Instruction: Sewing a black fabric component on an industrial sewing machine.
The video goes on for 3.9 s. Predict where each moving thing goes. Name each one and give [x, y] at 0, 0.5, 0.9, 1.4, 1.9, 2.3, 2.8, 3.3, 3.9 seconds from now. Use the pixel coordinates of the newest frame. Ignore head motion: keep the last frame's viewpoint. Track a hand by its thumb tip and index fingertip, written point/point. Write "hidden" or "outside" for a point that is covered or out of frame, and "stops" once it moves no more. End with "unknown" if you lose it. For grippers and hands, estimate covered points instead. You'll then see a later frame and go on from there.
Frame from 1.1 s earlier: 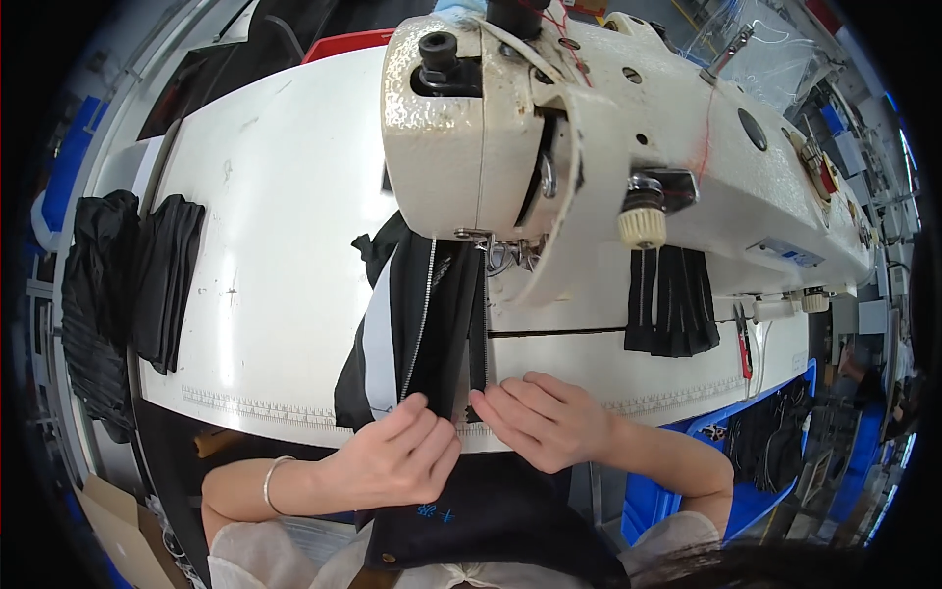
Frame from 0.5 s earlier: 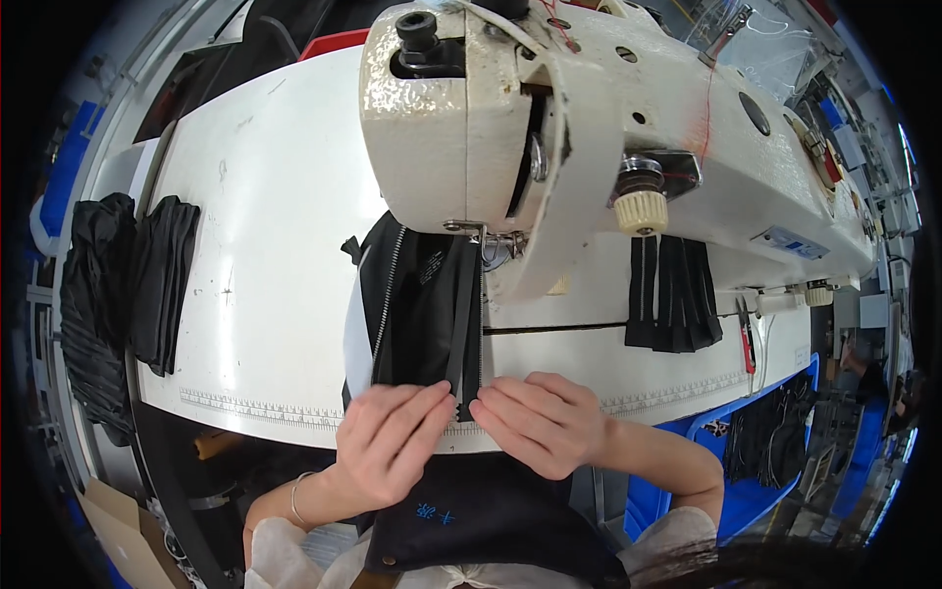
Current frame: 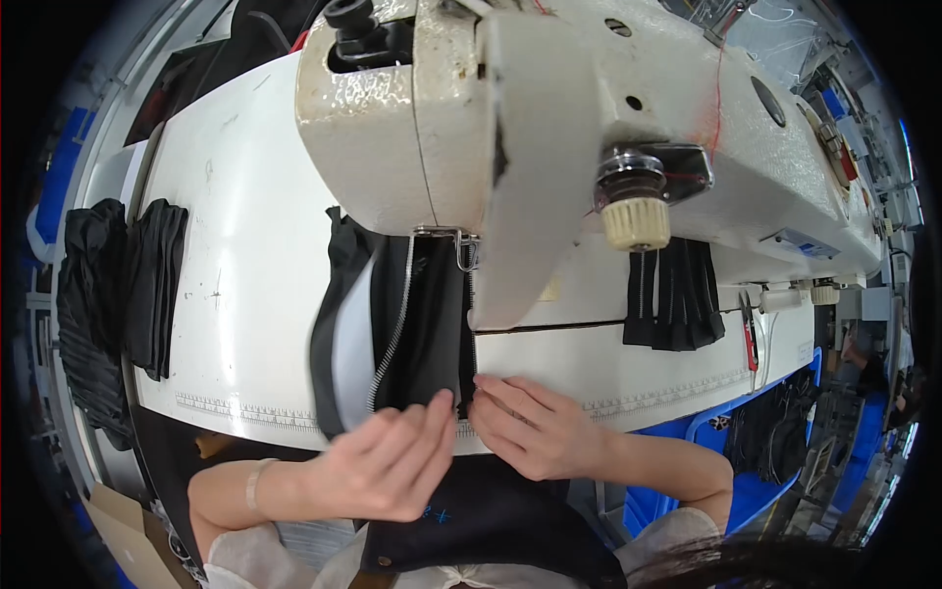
black fabric piece with zipper and pale lining: [400, 327] [405, 329] [409, 332] [350, 320] hidden hidden hidden [346, 304] [341, 169]
left hand: [417, 433]/[432, 415] [441, 434]/[457, 413] [442, 434]/[462, 409] [440, 355]/[460, 328] [417, 319]/[442, 300] [423, 347]/[445, 329] [422, 349]/[442, 330] [432, 336]/[453, 308] [427, 278]/[441, 262]
right hand: [500, 435]/[485, 411] [502, 428]/[490, 412] [516, 434]/[498, 407] [502, 363]/[491, 336] [489, 345]/[478, 321] [500, 336]/[495, 321] [504, 335]/[493, 320] [500, 340]/[483, 318] [502, 316]/[487, 287]

